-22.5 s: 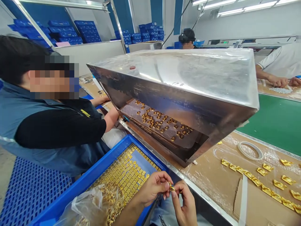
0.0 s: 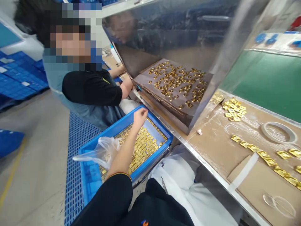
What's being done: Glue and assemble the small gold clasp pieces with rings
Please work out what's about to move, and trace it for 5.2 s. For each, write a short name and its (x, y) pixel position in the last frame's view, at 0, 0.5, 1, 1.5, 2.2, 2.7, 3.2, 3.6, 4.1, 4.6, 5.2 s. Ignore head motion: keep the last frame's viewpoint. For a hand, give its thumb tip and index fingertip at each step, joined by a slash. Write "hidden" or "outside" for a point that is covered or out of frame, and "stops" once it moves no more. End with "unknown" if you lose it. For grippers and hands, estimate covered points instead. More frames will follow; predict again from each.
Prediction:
square gold clasp piece: hidden hidden hidden (222, 199) outside (262, 211) (257, 203) (270, 224) (277, 219) (259, 201) (258, 202)
left hand: (147, 112)/(149, 113) (150, 135)/(149, 133) (149, 134)/(151, 133) (224, 202)/(219, 195) outside (274, 225)/(268, 214) (261, 211)/(266, 207) (260, 220)/(273, 225) outside/(282, 220) (257, 205)/(266, 204) (259, 206)/(264, 204)

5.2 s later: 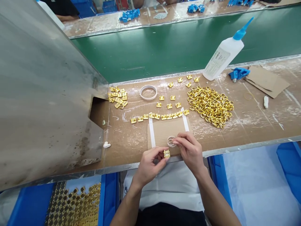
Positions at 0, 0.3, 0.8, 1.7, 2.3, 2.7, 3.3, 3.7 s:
thin glue applicator stick: (175, 141) (177, 139) (179, 138) (174, 156) (172, 155) (172, 155) (171, 155) (173, 154)
right hand: (177, 139)/(170, 142) (180, 137)/(174, 141) (185, 135)/(181, 138) (180, 154)/(175, 154) (177, 153)/(171, 154) (176, 153)/(170, 153) (172, 154)/(167, 154) (170, 153)/(173, 144)

